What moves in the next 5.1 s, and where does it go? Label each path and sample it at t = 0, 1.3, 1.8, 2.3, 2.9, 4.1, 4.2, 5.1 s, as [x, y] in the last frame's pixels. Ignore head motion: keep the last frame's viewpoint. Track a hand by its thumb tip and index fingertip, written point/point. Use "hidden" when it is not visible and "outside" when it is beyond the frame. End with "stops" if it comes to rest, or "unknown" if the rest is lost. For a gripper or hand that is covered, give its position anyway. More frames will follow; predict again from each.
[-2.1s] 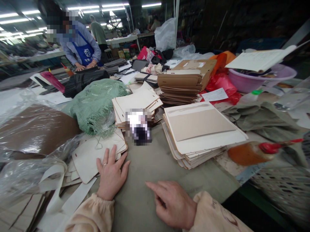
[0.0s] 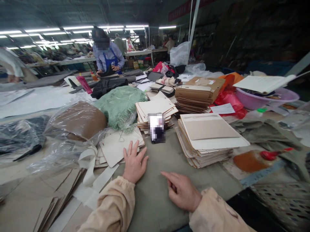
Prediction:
left hand: [145, 156]/[147, 149] [149, 161]/[152, 158] [155, 166]/[158, 165] [182, 174]/[186, 171] [188, 186]/[190, 172] [189, 193]/[192, 175] stops
right hand: [172, 188]/[160, 174] [171, 188]/[160, 174] [172, 188]/[162, 178] [175, 179]/[171, 182] [175, 188]/[166, 185] [174, 193]/[168, 189] stops

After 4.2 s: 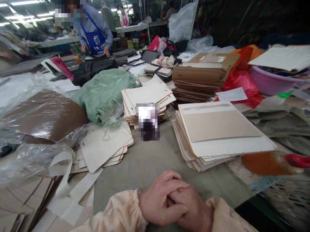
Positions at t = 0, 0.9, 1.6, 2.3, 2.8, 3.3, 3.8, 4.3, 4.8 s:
left hand: [186, 213]/[191, 187] [186, 212]/[192, 188] [186, 212]/[191, 189] [186, 212]/[190, 190] [184, 207]/[188, 188] [179, 182]/[182, 179] [182, 187]/[179, 189] [179, 188]/[176, 189] [179, 191]/[177, 191]
right hand: [166, 202]/[159, 197] [167, 205]/[160, 198] [166, 209]/[160, 200] [167, 210]/[157, 200] [166, 206]/[159, 200] [167, 197]/[159, 193] [165, 207]/[155, 202] stops

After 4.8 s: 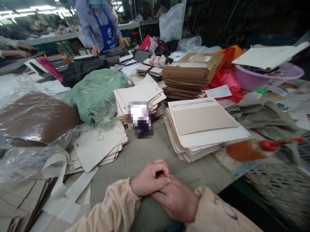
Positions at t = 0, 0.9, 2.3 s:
left hand: [170, 181]/[168, 180] [169, 181]/[166, 180] [166, 166]/[169, 171]

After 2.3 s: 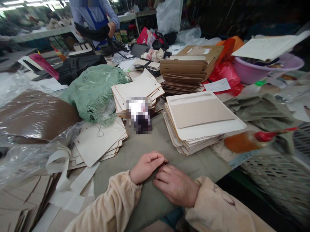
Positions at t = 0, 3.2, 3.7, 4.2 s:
left hand: [165, 159]/[168, 163] [149, 178]/[153, 157] unknown

